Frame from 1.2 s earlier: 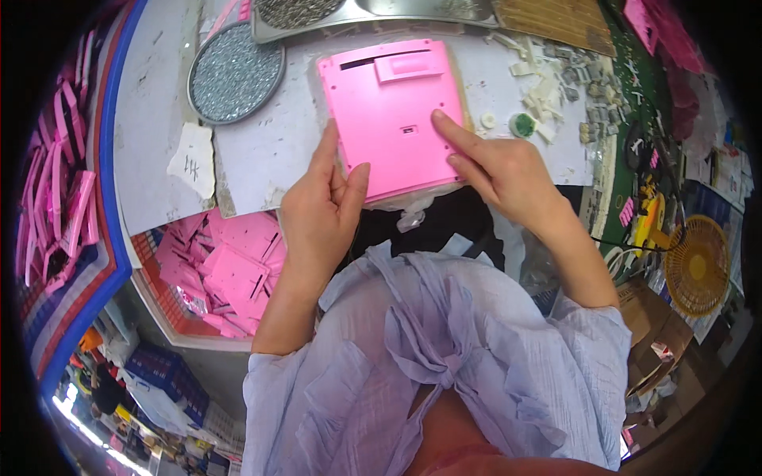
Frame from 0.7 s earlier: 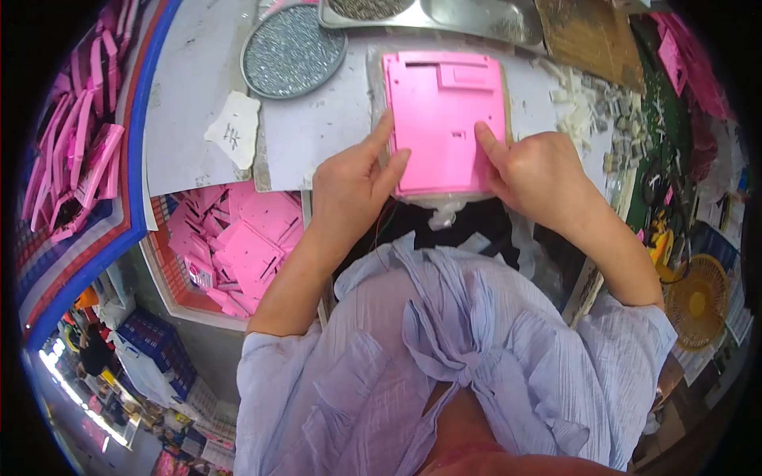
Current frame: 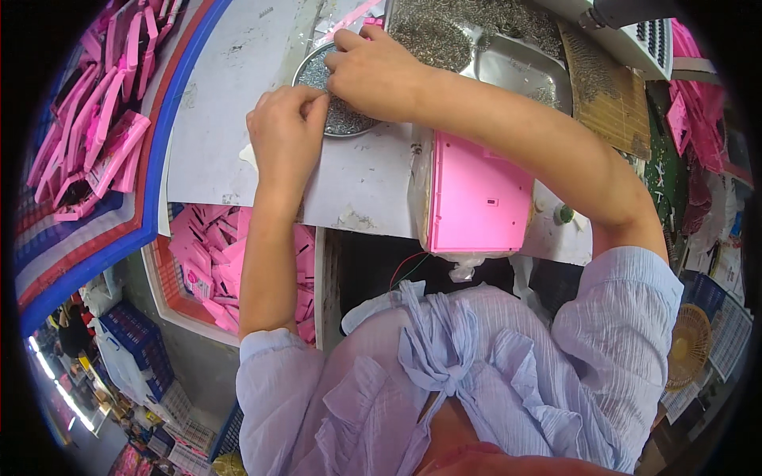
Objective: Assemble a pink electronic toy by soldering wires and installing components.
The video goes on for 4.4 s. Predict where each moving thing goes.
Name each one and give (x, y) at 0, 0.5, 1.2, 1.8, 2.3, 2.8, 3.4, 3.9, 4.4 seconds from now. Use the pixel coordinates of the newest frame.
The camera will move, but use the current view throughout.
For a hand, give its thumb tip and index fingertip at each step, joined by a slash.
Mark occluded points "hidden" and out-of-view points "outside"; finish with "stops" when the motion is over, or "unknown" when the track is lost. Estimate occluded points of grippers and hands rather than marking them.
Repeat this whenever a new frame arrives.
gray electric screwdriver: (631, 10) hidden hidden hidden hidden hidden hidden hidden (624, 110)
left hand: (325, 99)/(318, 102) (449, 137)/(429, 140) (347, 100)/(330, 92) (347, 101)/(339, 100) (335, 92)/(325, 102) (500, 229)/(504, 222) (337, 103)/(330, 101) (369, 110)/(364, 108) (474, 219)/(470, 215)
right hand: (353, 94)/(351, 91) (507, 60)/(503, 67) (525, 135)/(521, 123) (388, 77)/(386, 73) (399, 58)/(406, 52) (529, 199)/(532, 189) (523, 197)/(525, 183) (543, 188)/(545, 170) (730, 145)/(680, 60)

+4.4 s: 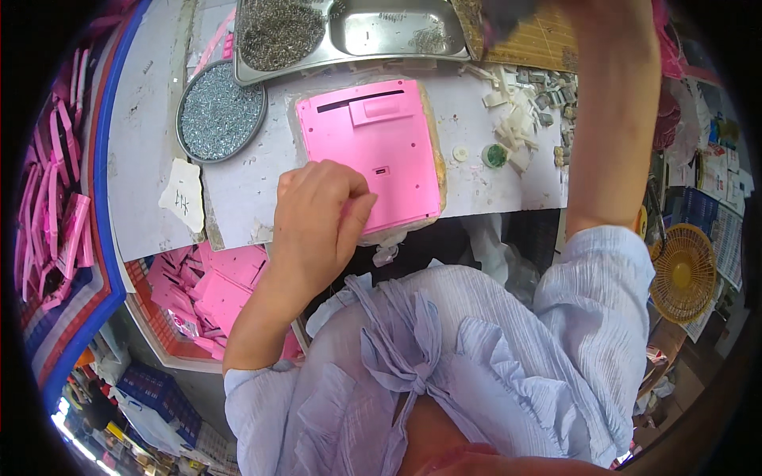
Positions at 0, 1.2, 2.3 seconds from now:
gray electric screwdriver: (512, 14) (594, 177) (575, 231)
left hand: (367, 198)/(359, 196) (423, 209)/(412, 186) (385, 205)/(387, 194)

